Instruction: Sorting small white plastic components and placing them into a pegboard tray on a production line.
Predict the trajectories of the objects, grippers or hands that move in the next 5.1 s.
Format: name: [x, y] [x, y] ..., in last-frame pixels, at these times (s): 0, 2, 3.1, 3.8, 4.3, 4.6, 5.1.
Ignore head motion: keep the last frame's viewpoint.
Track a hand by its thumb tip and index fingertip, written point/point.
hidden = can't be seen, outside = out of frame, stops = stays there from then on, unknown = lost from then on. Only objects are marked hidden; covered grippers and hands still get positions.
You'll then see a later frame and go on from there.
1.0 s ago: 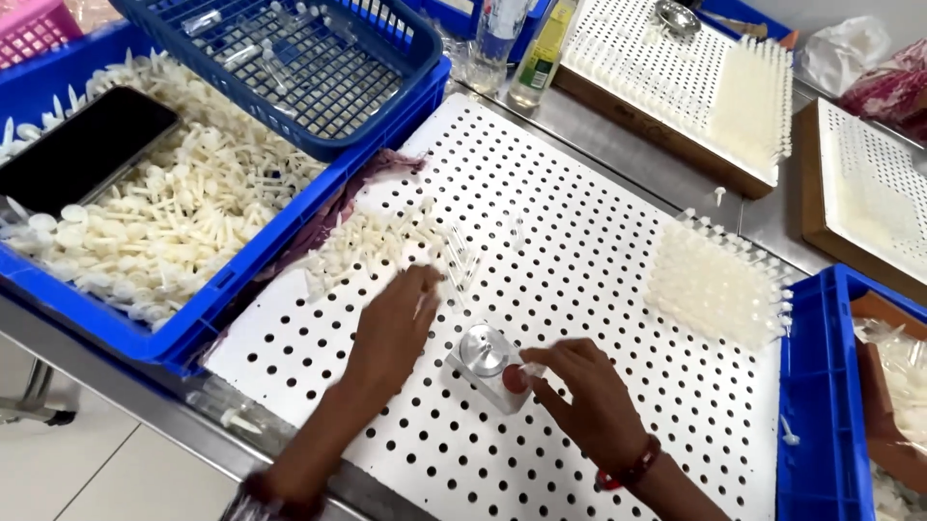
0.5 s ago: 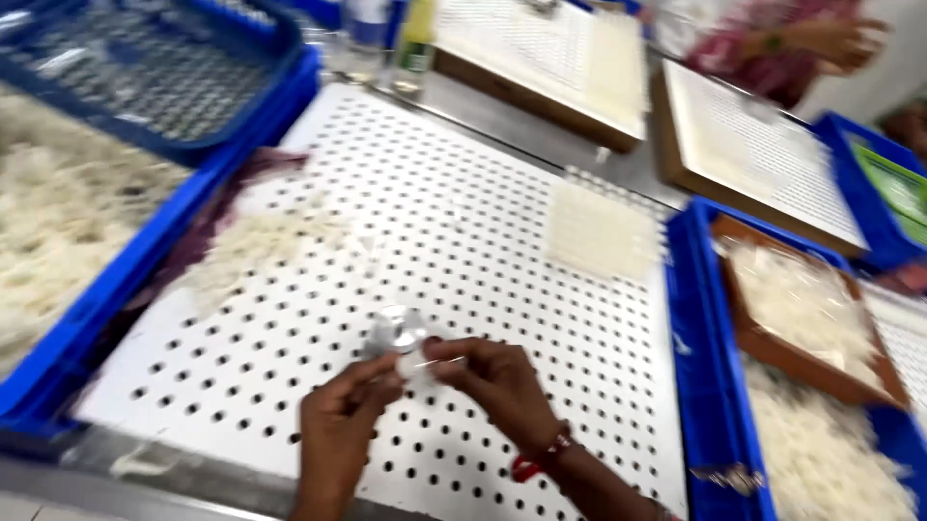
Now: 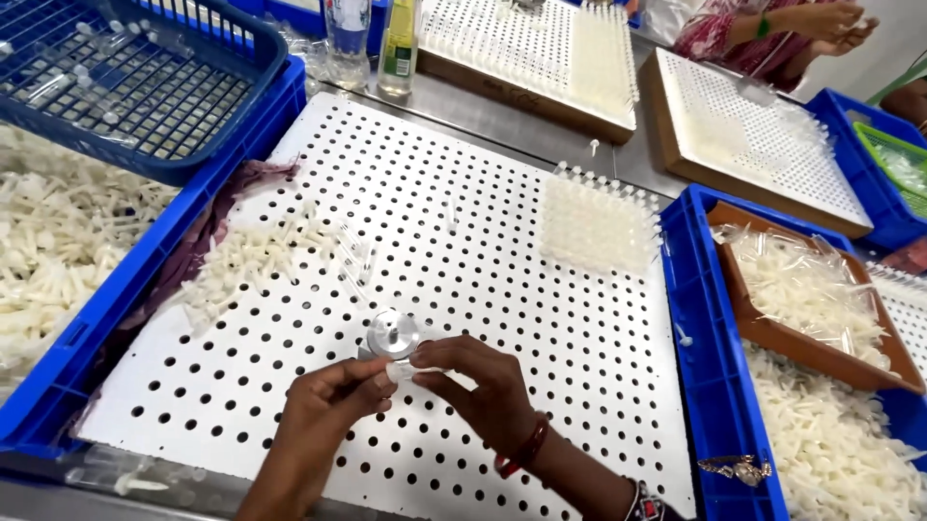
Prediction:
clear plastic tube: [452, 216] [452, 216] [452, 216] [445, 222] [454, 340] [419, 341] [423, 359]
white plastic pin with round head: hidden hidden hidden hidden [249, 345] [343, 377] [407, 366]
left hand: [382, 380]/[388, 364] [320, 372]/[325, 352] [314, 373]/[316, 357] [242, 311]/[239, 273] [267, 357]/[270, 334] [350, 395]/[350, 378] [394, 381]/[396, 356]

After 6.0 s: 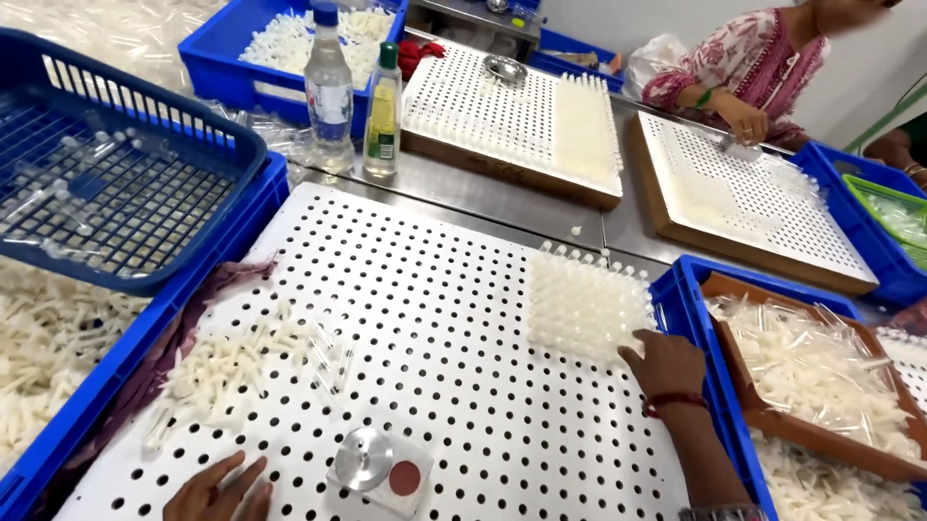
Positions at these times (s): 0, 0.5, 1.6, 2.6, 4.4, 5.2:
white plastic pin with round head: hidden [210, 415] hidden [320, 426] hidden hidden
left hand: [264, 485]/[257, 464] [218, 447]/[221, 416] outside [333, 433]/[331, 416] unknown
right hand: [621, 355]/[635, 342] [391, 368]/[387, 346] outside outside outside [627, 369]/[639, 336]

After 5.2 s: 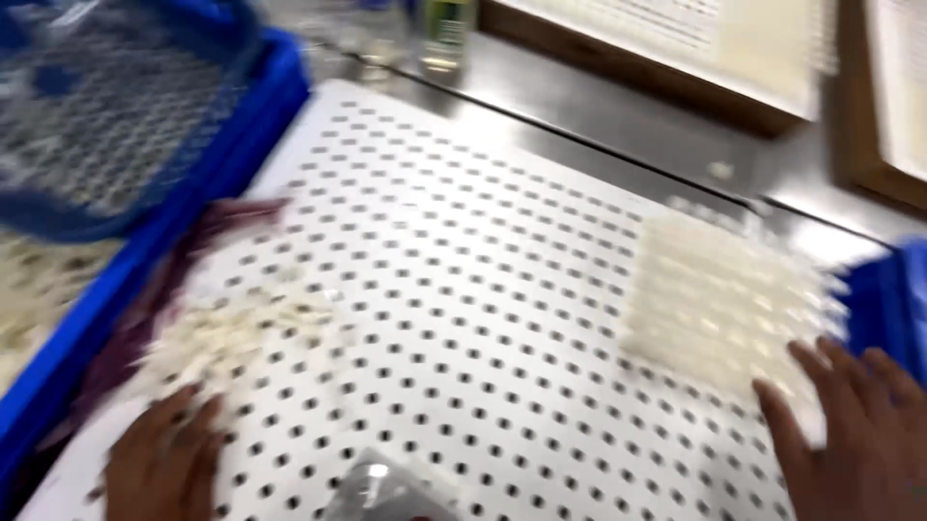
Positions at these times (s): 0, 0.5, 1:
clear plastic tube: hidden [365, 304] [498, 453]
left hand: [200, 432]/[189, 397] [249, 443]/[230, 415] [308, 499]/[321, 473]
right hand: [750, 386]/[782, 349] [370, 319]/[373, 288] [500, 460]/[503, 427]

